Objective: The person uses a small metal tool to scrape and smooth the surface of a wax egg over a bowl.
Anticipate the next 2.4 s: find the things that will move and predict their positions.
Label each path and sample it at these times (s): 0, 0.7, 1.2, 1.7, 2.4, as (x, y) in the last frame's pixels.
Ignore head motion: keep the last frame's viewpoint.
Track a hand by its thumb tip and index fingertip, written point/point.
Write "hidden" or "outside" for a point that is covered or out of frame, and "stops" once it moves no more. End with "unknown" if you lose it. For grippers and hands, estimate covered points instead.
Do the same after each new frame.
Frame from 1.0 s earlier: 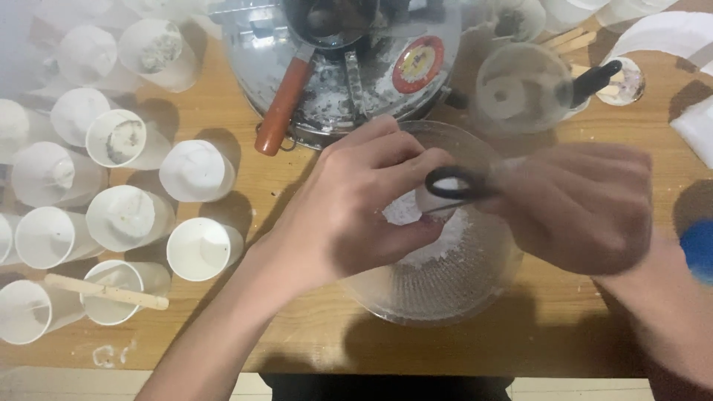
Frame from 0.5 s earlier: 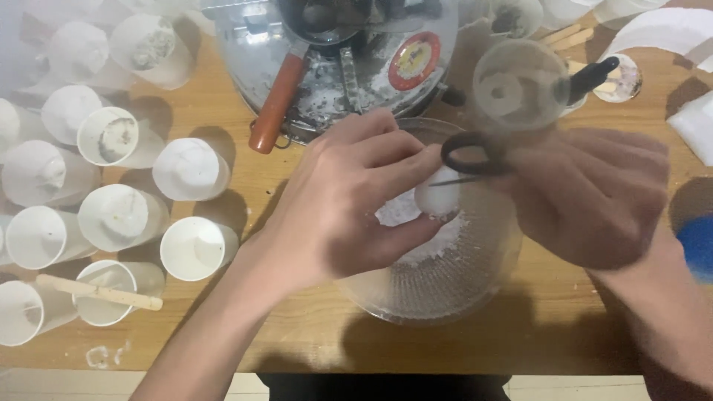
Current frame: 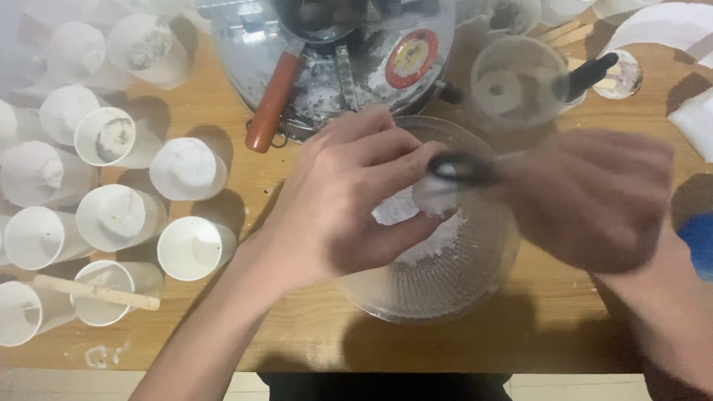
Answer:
white wax egg: (435, 195) (435, 198) (437, 195) (427, 190) (451, 199)
small black-handled metal scissors: (475, 175) (474, 183) (485, 163) (472, 182) (484, 158)
left hand: (449, 200)/(447, 160) (452, 201)/(445, 164) (451, 200)/(447, 168) (447, 204)/(444, 154) (471, 224)/(483, 174)
right hand: (481, 176)/(499, 191) (478, 188)/(476, 199) (498, 162)/(502, 175) (486, 193)/(493, 180) (497, 185)/(507, 178)

